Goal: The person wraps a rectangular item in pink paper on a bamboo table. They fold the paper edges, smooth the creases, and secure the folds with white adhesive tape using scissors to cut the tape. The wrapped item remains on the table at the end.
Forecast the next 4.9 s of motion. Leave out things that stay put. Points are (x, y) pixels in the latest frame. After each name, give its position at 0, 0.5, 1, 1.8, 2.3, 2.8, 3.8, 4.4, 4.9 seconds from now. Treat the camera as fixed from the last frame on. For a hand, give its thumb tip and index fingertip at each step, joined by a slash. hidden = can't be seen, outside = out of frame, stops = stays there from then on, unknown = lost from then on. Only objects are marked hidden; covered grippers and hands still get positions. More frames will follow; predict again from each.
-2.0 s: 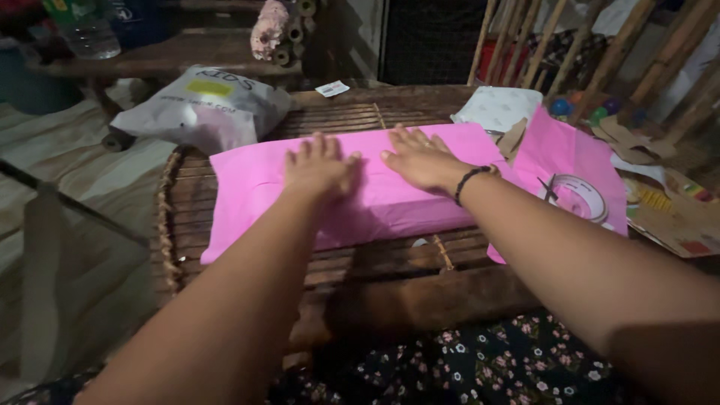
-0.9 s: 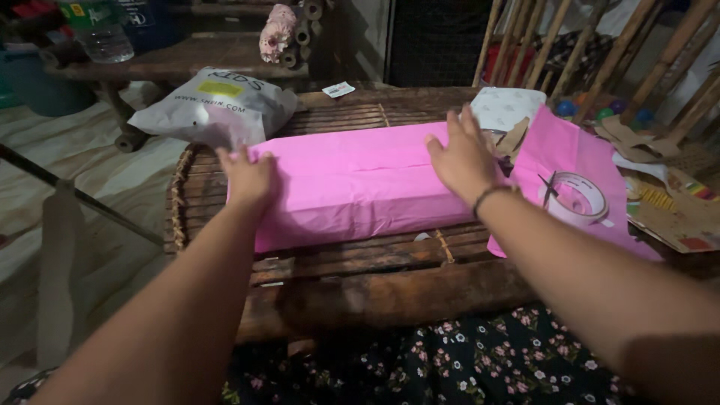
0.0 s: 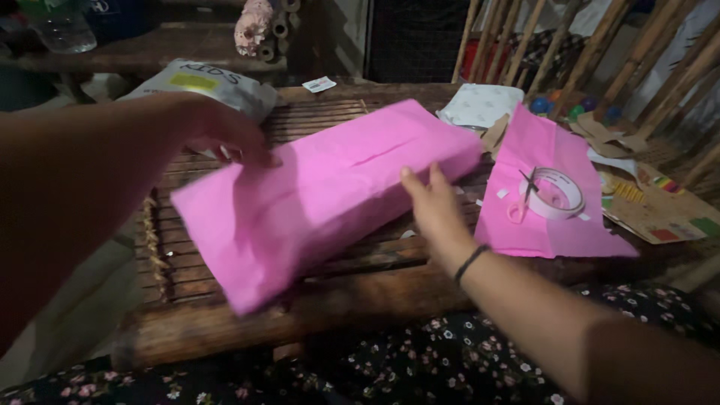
pink paper-wrapped package: (332, 197) (376, 205) (367, 202) (361, 195) (366, 200) (369, 193) (366, 180) (367, 178) (363, 163)
left hand: (272, 163)/(268, 164) (326, 194)/(326, 209) (343, 251)/(334, 194) (339, 268)/(274, 209) (307, 286)/(290, 216) (359, 325)/(333, 284) (324, 257)/(311, 257) (342, 259)/(347, 243) (339, 229)/(342, 218)
right hand: (406, 168)/(433, 160) (389, 149)/(410, 127) (381, 244)/(373, 186) (385, 267)/(375, 201) (373, 342)/(358, 287) (404, 285)/(406, 279) (398, 248)/(410, 248) (417, 247)/(420, 242) (407, 221)/(414, 221)

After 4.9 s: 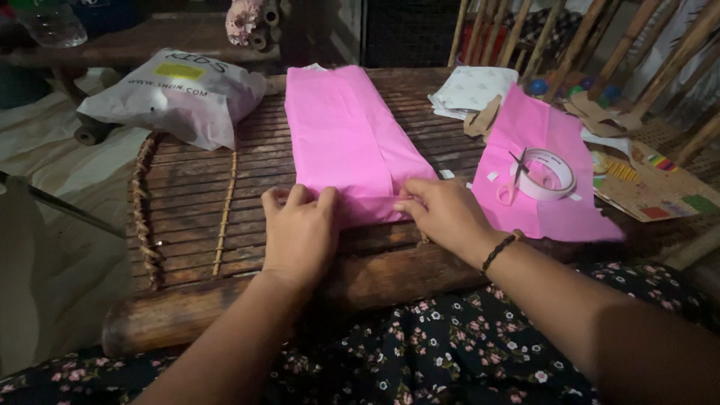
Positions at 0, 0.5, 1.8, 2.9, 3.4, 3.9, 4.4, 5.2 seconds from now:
pink paper-wrapped package: (351, 146) (349, 147) (347, 147) (353, 160) (346, 152) (351, 157) (345, 165) (345, 165)
white tape roll: (546, 174) (546, 174) (546, 174) (546, 174) (546, 174) (546, 174) (537, 166) (448, 136)
small pink-handled scissors: (514, 178) (514, 178) (514, 178) (514, 178) (514, 178) (514, 178) (512, 177) (493, 134)
left hand: (329, 213)/(332, 202) (339, 221)/(337, 215) (332, 224)/(319, 223) (368, 205)/(367, 144) (367, 223)/(374, 158) (374, 226)/(380, 200) (453, 257)/(438, 255) (423, 156)/(412, 144)
right hand: (397, 203)/(405, 204) (393, 215)/(396, 204) (385, 208)/(399, 204) (403, 237)/(402, 232) (392, 223)/(398, 219) (409, 232)/(415, 227) (498, 182)/(522, 174) (471, 146)/(463, 146)

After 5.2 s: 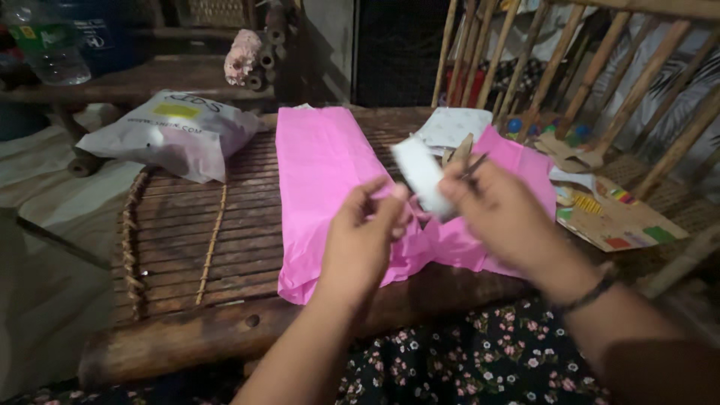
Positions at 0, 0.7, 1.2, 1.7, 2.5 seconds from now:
white tape roll: (423, 178) (297, 242) (286, 250) (293, 268) (284, 281)
small pink-handled scissors: (464, 175) (382, 211) (348, 197) (349, 201) (375, 247)
left hand: (402, 195)/(393, 183) (317, 233)/(308, 188) (308, 252)/(299, 200) (315, 257)/(312, 212) (303, 239)/(265, 168)
right hand: (446, 186)/(439, 185) (369, 220)/(369, 226) (361, 192)/(344, 163) (363, 222)/(377, 194) (399, 268)/(406, 277)

